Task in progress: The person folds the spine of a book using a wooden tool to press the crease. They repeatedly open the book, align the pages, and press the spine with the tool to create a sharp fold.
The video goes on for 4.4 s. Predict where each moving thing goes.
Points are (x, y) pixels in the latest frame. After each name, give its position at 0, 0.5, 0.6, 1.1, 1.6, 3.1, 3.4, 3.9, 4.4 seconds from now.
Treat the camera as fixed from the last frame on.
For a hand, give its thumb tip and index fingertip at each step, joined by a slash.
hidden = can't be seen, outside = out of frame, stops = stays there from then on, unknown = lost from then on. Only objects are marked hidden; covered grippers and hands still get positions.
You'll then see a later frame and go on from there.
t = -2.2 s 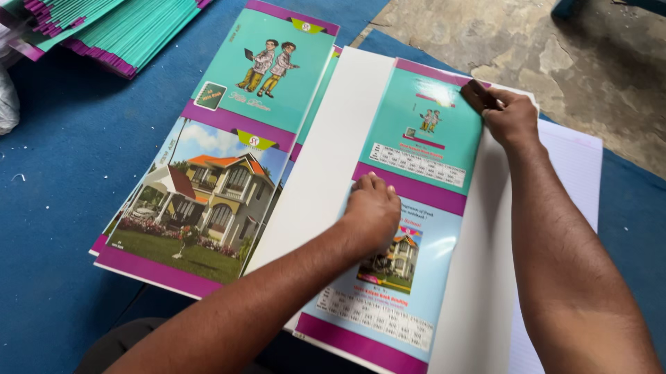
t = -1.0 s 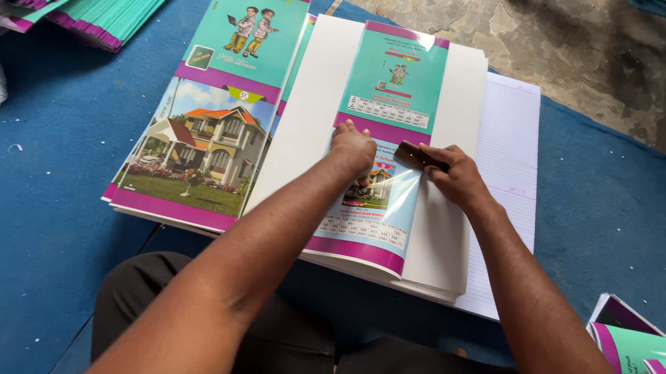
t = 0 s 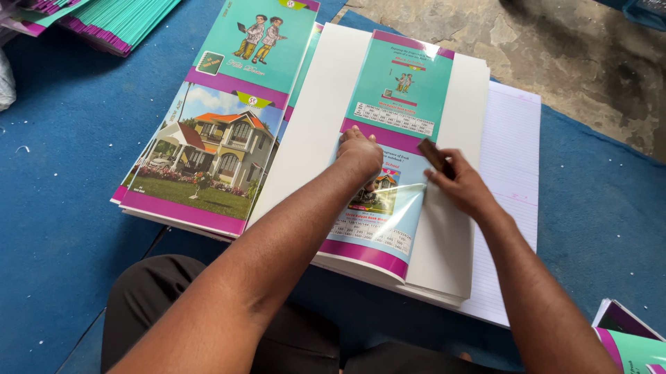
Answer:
brown wooden creasing tool: (436, 158) (423, 164) (420, 164) (415, 156) (419, 157) (417, 307) (411, 331) (460, 304) (522, 293)
printed notebook cover sheet: (389, 148) (390, 148) (389, 148) (389, 148) (389, 147) (389, 156) (386, 154) (380, 149) (377, 154)
left hand: (369, 191)/(373, 132) (367, 192)/(372, 134) (368, 191)/(372, 132) (369, 191)/(371, 134) (368, 194)/(372, 133) (368, 187)/(387, 139) (365, 186)/(381, 138) (380, 178)/(384, 167) (410, 205)/(397, 161)
right hand: (425, 172)/(437, 155) (420, 189)/(433, 169) (419, 191)/(434, 171) (430, 164)/(430, 147) (428, 171)/(428, 151) (414, 271)/(399, 250) (412, 283)/(392, 265) (438, 240)/(434, 222) (499, 249)/(507, 230)

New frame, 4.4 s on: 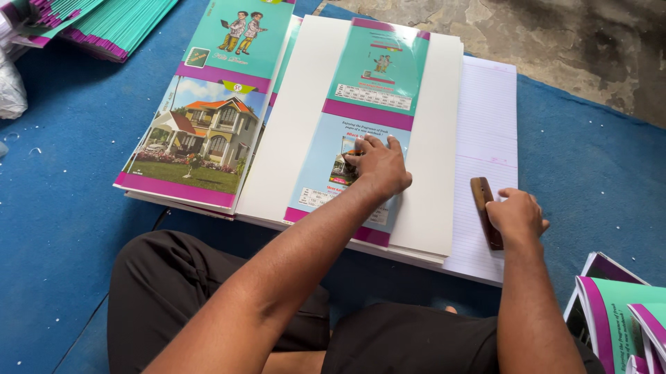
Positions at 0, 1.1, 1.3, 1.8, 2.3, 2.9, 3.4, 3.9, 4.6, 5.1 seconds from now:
brown wooden creasing tool: (486, 212) (464, 200) stops
printed notebook cover sheet: (366, 127) (277, 96) (244, 95) (231, 107) stops
printed notebook cover sheet: hidden (355, 139) (355, 139) (355, 139) (355, 139) (362, 131) (380, 132) (399, 139) (380, 128) (358, 115)
left hand: (403, 175)/(388, 135) (231, 68)/(234, 62) (190, 72)/(195, 68) (185, 113)/(166, 89) (271, 130)/(256, 117) (288, 145)/(268, 133) (286, 132)/(286, 130) (313, 149)/(304, 150) (318, 145)/(328, 137) (333, 107)/(328, 128)
right hand: (493, 211)/(500, 193) (464, 201)/(473, 185) (466, 203)/(473, 188) (467, 187)/(464, 186) (443, 180)/(467, 177) (451, 172)/(465, 160) (471, 178)/(485, 161) (510, 161)/(511, 143) (448, 137)/(437, 114) (363, 144)/(353, 116)

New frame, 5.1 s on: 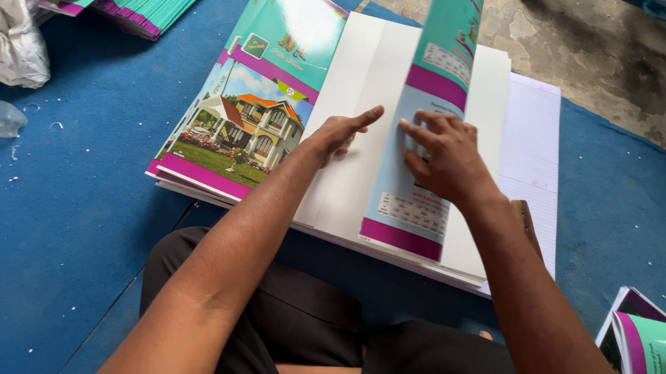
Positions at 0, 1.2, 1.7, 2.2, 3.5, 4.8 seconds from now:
printed notebook cover sheet: (425, 130) (402, 121) (397, 122) (394, 123) (401, 121) (416, 123)
left hand: (378, 114)/(363, 134) (361, 137)/(345, 127) (344, 129)/(344, 124) (346, 130)/(344, 125) (382, 169)/(400, 125) (387, 178)/(403, 125)
right hand: (408, 156)/(401, 126) (391, 128)/(417, 95) (388, 130)/(413, 98) (384, 130)/(409, 98) (403, 130)/(422, 102) (526, 224)/(554, 207)

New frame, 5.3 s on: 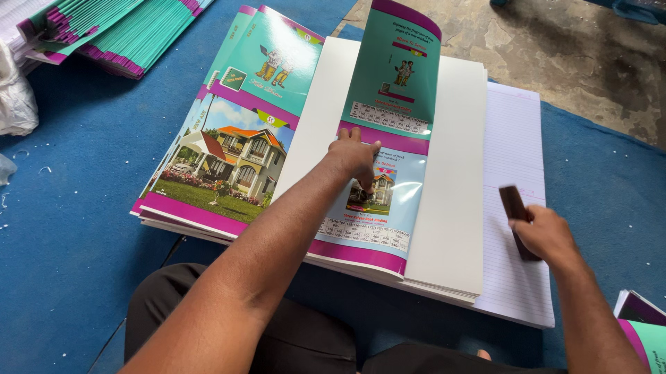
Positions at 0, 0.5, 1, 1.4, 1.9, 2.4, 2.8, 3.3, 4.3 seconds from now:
brown wooden creasing tool: (518, 220) (415, 178) (419, 139) (424, 99) (435, 68) (441, 53) (434, 65) (421, 106) (408, 208)
right hand: (512, 225)/(519, 218) (425, 191)/(415, 165) (428, 151)/(422, 128) (434, 113)/(429, 92) (441, 83)/(443, 61) (442, 69)/(449, 52) (439, 80)/(443, 59) (430, 121)/(426, 101) (418, 216)/(402, 199)

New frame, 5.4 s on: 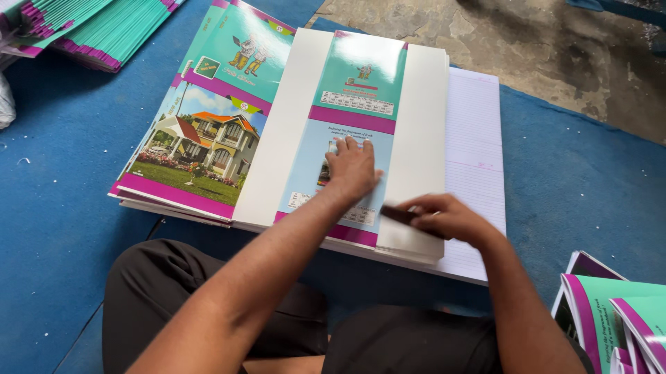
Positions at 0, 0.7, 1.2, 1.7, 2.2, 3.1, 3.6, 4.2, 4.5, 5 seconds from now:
brown wooden creasing tool: (406, 217) (474, 198) (445, 190) stops
printed notebook cover sheet: (349, 133) (330, 122) (289, 116) (243, 113) (215, 117) (219, 112) stops
printed notebook cover sheet: hidden (358, 154) (358, 154) (358, 154) (358, 154) (375, 128) (391, 148) (408, 150) (400, 140) (383, 134)
left hand: (375, 173)/(364, 140) (366, 158)/(354, 132) (296, 96)/(289, 93) (189, 88)/(197, 86) (151, 111)/(149, 97) (272, 132)/(257, 123) (297, 154)/(294, 147) (316, 163)/(306, 158) (321, 165)/(316, 155) (335, 137)/(326, 149)
right hand: (415, 225)/(403, 208) (452, 190)/(476, 177) (424, 195)/(441, 202) (426, 198)/(443, 203) (420, 198)/(442, 198) (450, 177)/(461, 163) (471, 188)/(486, 173) (507, 163)/(502, 153) (473, 145)/(479, 133) (379, 140)/(377, 118)

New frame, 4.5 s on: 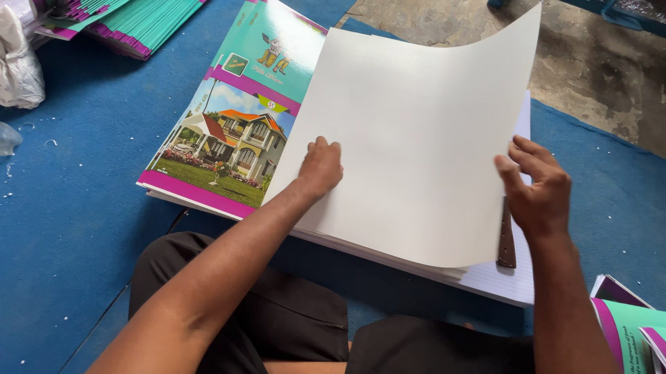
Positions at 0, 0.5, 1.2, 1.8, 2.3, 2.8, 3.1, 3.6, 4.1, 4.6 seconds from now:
printed notebook cover sheet: (421, 148) (404, 140) (389, 125) (390, 123) (387, 127) (384, 130) (384, 129) (385, 131) stops
left hand: (339, 168)/(334, 157) (355, 140)/(345, 151) (362, 116)/(343, 136) (361, 123)/(333, 131) (344, 140)/(325, 129) (334, 138)/(326, 131) (333, 139)/(325, 132) (336, 123)/(339, 121) (353, 165)/(356, 140) (353, 165)/(365, 135)
right hand: (501, 159)/(506, 147) (403, 147)/(402, 124) (376, 125)/(373, 112) (382, 125)/(417, 91) (370, 131)/(406, 96) (364, 135)/(399, 99) (363, 135)/(398, 102) (362, 139)/(397, 105) (369, 141)/(397, 111) (366, 143)/(397, 115)

